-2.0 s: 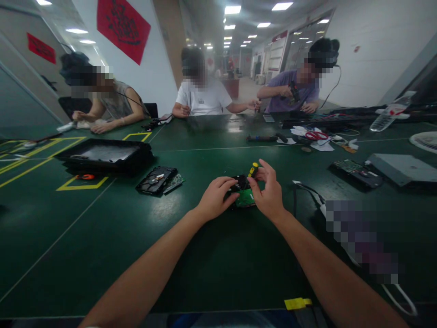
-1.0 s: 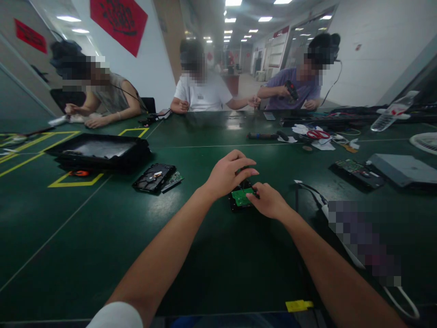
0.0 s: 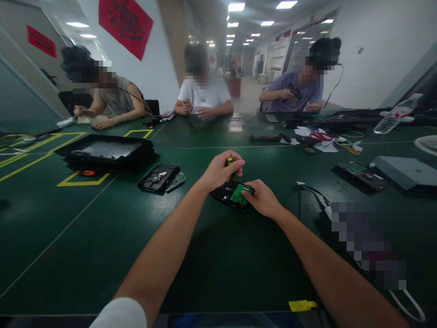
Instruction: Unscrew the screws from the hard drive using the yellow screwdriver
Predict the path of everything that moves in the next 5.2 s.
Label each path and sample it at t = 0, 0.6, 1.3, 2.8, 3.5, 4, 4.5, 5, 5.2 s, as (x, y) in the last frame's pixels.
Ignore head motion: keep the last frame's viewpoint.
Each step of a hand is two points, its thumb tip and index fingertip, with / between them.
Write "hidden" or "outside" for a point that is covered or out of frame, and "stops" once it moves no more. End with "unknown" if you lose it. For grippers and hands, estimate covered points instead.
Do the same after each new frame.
yellow and black screwdriver: (230, 164) (239, 170) (238, 169) (238, 174) (241, 174) (238, 169) stops
left hand: (246, 161)/(241, 163) (249, 166)/(239, 167) (248, 164)/(237, 167) (249, 165)/(247, 168) (251, 165)/(249, 169) (244, 159)/(245, 162) stops

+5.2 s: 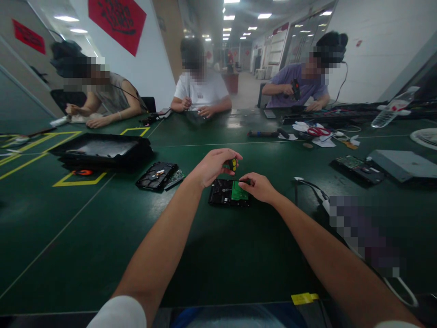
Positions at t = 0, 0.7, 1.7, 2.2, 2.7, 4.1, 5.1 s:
left hand: (237, 154)/(241, 158) (244, 157)/(241, 161) (247, 160)/(237, 163) (244, 158)/(247, 159) (250, 162)/(241, 163) (248, 157)/(241, 161) (248, 161)/(243, 161)

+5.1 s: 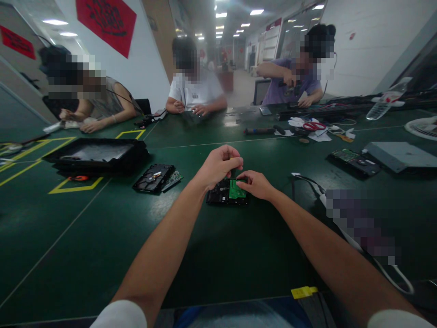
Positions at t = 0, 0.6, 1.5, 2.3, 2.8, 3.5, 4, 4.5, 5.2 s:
left hand: (244, 159)/(239, 159) (241, 154)/(233, 160) (238, 153)/(239, 157) (241, 156)/(239, 159) (244, 157)/(237, 161) (236, 154)/(239, 159) (241, 155)/(243, 161) (237, 154)/(238, 159) (238, 152)/(240, 163)

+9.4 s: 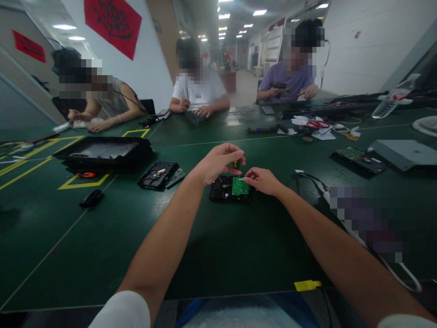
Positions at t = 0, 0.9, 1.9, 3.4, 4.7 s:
left hand: (247, 151)/(241, 154) (244, 150)/(245, 156) (239, 149)/(240, 155) (240, 152)/(239, 155) (236, 151)/(240, 156)

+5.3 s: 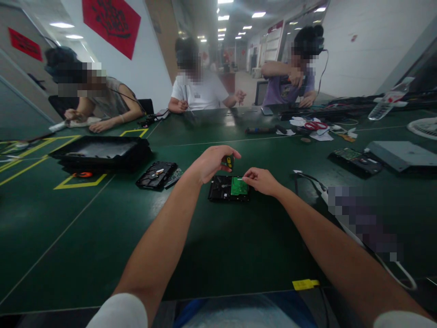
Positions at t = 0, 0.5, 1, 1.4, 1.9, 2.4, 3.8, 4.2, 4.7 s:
left hand: (235, 152)/(240, 156) (240, 151)/(243, 159) (245, 153)/(241, 156) (241, 150)/(243, 155) (245, 153)/(236, 155) (239, 146)/(244, 153) (240, 150)/(242, 155) (238, 147)/(242, 155) (242, 150)/(235, 157)

